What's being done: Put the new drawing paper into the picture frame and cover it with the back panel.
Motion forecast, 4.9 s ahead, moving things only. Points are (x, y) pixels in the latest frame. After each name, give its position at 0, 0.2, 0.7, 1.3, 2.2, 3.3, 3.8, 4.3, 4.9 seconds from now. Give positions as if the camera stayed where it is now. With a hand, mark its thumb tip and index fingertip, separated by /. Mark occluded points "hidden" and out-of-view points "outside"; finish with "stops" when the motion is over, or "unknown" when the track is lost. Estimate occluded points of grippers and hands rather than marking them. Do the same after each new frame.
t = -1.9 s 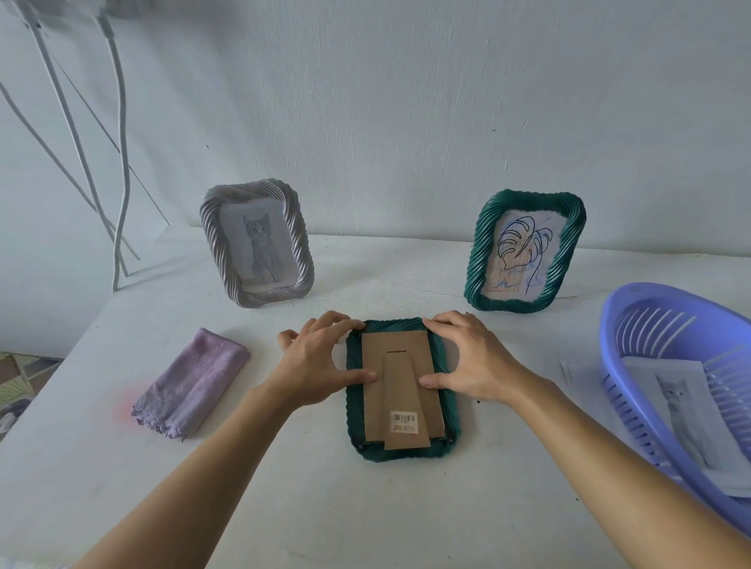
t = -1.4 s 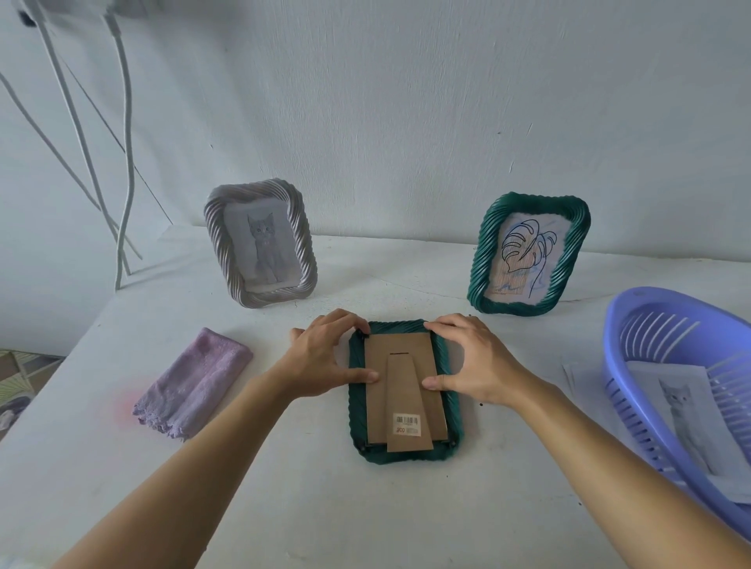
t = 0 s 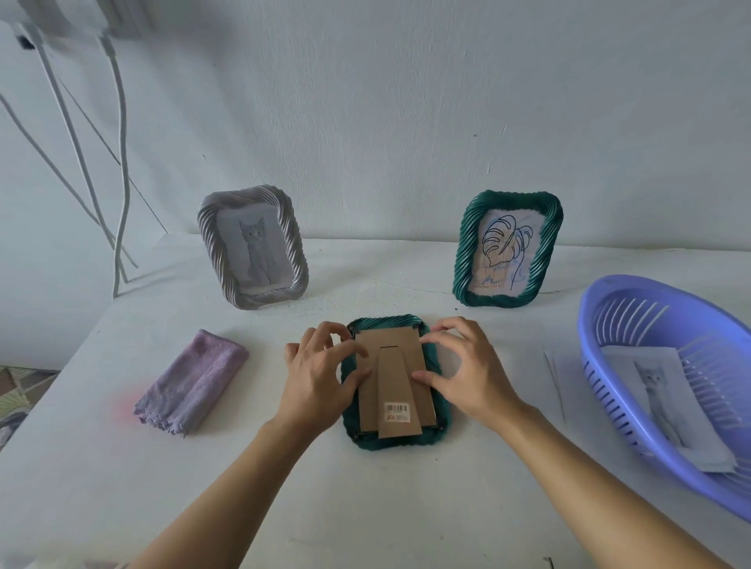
left hand: (368, 368)/(363, 356) (364, 367)/(363, 369) (363, 428)/(369, 383) (366, 430)/(370, 386) (367, 431)/(357, 430) (359, 431)/(355, 411) (356, 436)/(354, 435) (355, 435)/(363, 429) (355, 434)/(366, 430)
right hand: (412, 374)/(419, 342) (414, 375)/(425, 373) (434, 409)/(421, 369) (429, 424)/(427, 380) (435, 431)/(447, 427) (436, 428)/(436, 420) (432, 425)/(428, 411) (431, 424)/(427, 412) (432, 423)/(428, 419)

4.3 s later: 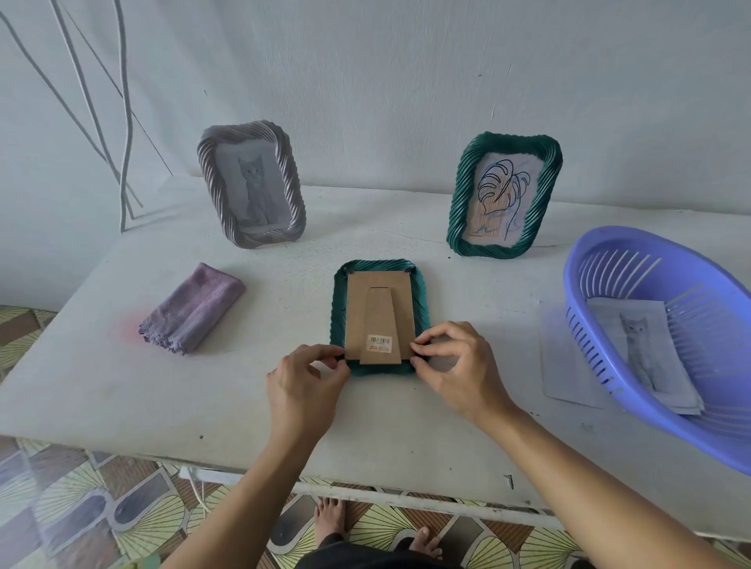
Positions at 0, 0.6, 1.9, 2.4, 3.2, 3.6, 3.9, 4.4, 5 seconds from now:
green picture frame with flower drawing: (379, 317) (379, 317) (384, 314) (387, 314) (387, 314) (389, 314) (391, 308) (360, 283) (360, 328)
left hand: (340, 362)/(347, 356) (341, 362)/(351, 358) (348, 344)/(354, 335) (353, 345)/(360, 344) (354, 345)/(362, 345) (373, 318)/(374, 295) (392, 319)/(396, 292) (378, 274)/(371, 223) (327, 314)/(326, 289)
right hand: (413, 358)/(409, 346) (414, 356)/(410, 352) (435, 323)/(434, 307) (430, 328)/(434, 311) (424, 334)/(433, 314) (426, 305)/(438, 297) (432, 299)/(433, 282) (390, 263)/(374, 243) (384, 303)/(389, 275)

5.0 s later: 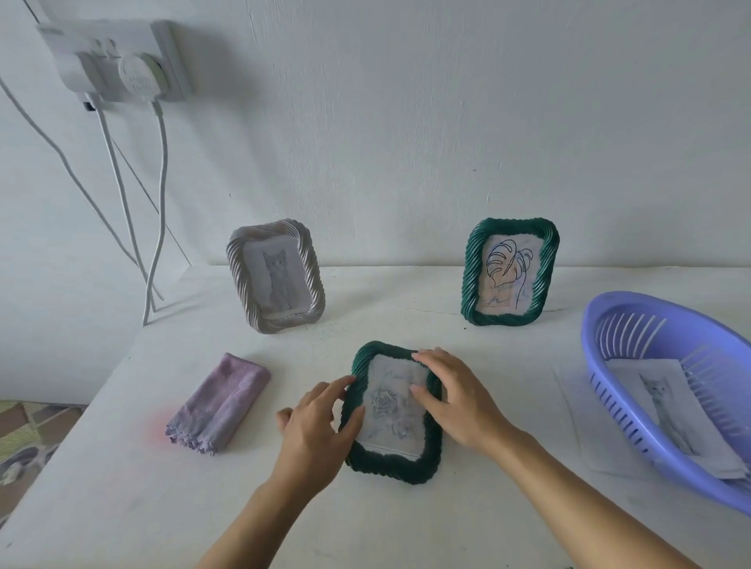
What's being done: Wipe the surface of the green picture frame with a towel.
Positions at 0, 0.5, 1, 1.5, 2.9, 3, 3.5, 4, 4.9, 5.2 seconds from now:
folded purple towel: (218, 404) (218, 404) (236, 386) (235, 407) (455, 333) (422, 340) (391, 387) (382, 364) (412, 387) (375, 364)
left hand: (360, 400)/(355, 372) (362, 409)/(351, 385) (252, 369)/(247, 356) (231, 396)/(215, 395) (362, 429)/(361, 378) (365, 429)/(365, 379) (369, 434)/(358, 371) (374, 444)/(360, 369) stops
right hand: (413, 382)/(413, 352) (407, 400)/(415, 355) (415, 380)/(418, 347) (413, 379)/(417, 351) (461, 347)/(454, 329) (437, 359)/(425, 337) (400, 415)/(388, 391) (396, 379)/(390, 362) (433, 393)/(414, 394) (396, 376)/(379, 368)

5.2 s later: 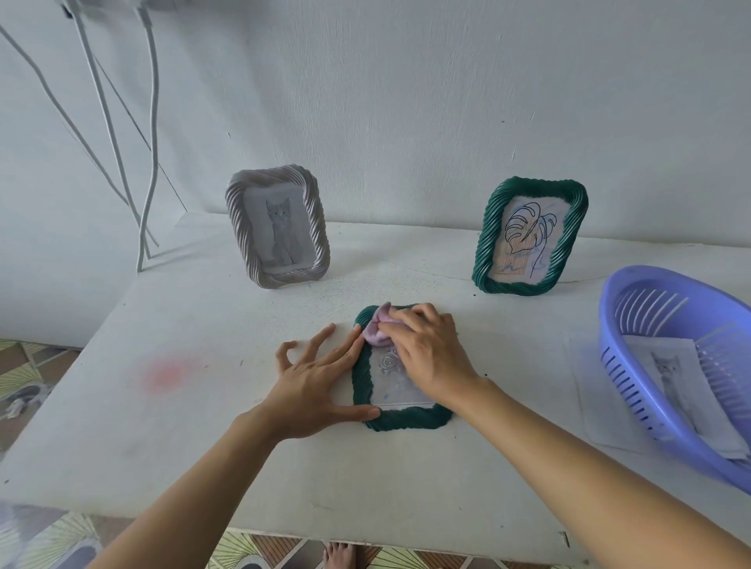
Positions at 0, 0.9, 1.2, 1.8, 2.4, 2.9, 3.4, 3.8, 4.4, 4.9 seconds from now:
green picture frame with flower drawing: (400, 368) (403, 369) (397, 369) (404, 368) (399, 365) (404, 366) (399, 366) (401, 365) (409, 373) (413, 418)
folded purple towel: (380, 326) (409, 323) (377, 345) (419, 330) (409, 391) (403, 322) (376, 351) (391, 398) (458, 334) (409, 344)
left hand: (379, 410)/(366, 329) (379, 409)/(365, 328) (379, 411)/(368, 330) (380, 411)/(365, 328) (378, 411)/(365, 328) (379, 412)/(366, 329) (379, 410)/(367, 329) (379, 412)/(365, 329) (381, 400)/(371, 330) (401, 340)/(399, 311)
right hand: (401, 340)/(383, 330) (429, 335)/(413, 325) (383, 363)/(374, 354) (435, 340)/(420, 336) (422, 389)/(403, 388) (411, 329)/(400, 321) (381, 357)/(371, 352) (391, 397)/(385, 404) (468, 327)/(453, 329) (428, 307)/(414, 311)

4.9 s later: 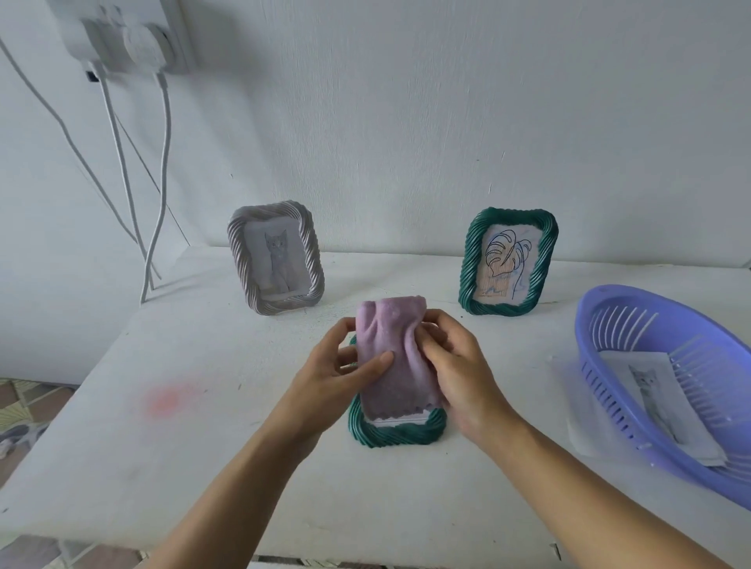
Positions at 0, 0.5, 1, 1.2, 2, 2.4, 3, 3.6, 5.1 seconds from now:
green picture frame with flower drawing: (397, 420) (397, 420) (373, 381) (372, 381) (383, 381) (390, 381) (397, 343) (402, 282) (388, 240)
folded purple towel: (395, 358) (269, 363) (212, 365) (175, 331) (220, 363) (217, 378) stops
left hand: (389, 355)/(387, 329) (258, 351)/(253, 337) (201, 351)/(196, 336) (179, 329)/(173, 328) (258, 371)/(248, 344) (351, 364)/(340, 349) (356, 328)/(352, 301) (363, 281)/(366, 252) (360, 252)/(355, 220)
right hand: (414, 326)/(401, 329) (399, 355)/(398, 342) (397, 359)/(402, 340) (399, 363)/(403, 342) (415, 364)/(412, 337) (423, 357)/(436, 360) (436, 331)/(439, 316) (433, 270)/(424, 256) (411, 253)/(419, 226)

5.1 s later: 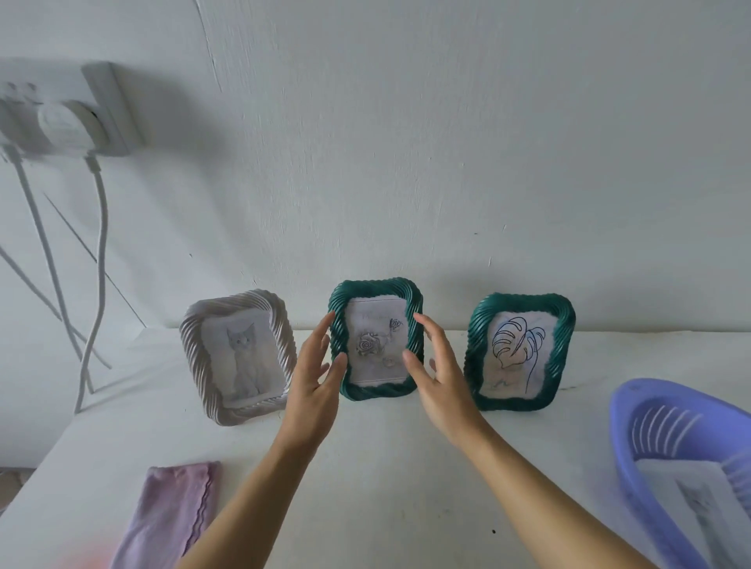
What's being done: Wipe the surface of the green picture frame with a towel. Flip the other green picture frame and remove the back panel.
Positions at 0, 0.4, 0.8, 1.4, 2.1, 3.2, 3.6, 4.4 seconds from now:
green picture frame with leaf drawing: (519, 352) (519, 352) (519, 352) (519, 350) (473, 408) (380, 516) (419, 531) (381, 554)
left hand: (343, 354)/(335, 313) (411, 363)/(422, 354) (487, 341)/(491, 321) (480, 333)/(483, 302) (423, 374)/(427, 331) (326, 478)/(325, 450) (363, 506)/(357, 471) (318, 482)/(341, 472)
right hand: (405, 349)/(413, 314) (513, 351)/(508, 340) (592, 334)/(591, 320) (562, 334)/(570, 309) (532, 376)/(541, 338) (415, 472)/(413, 463) (431, 475)/(428, 452) (370, 538)/(370, 488)

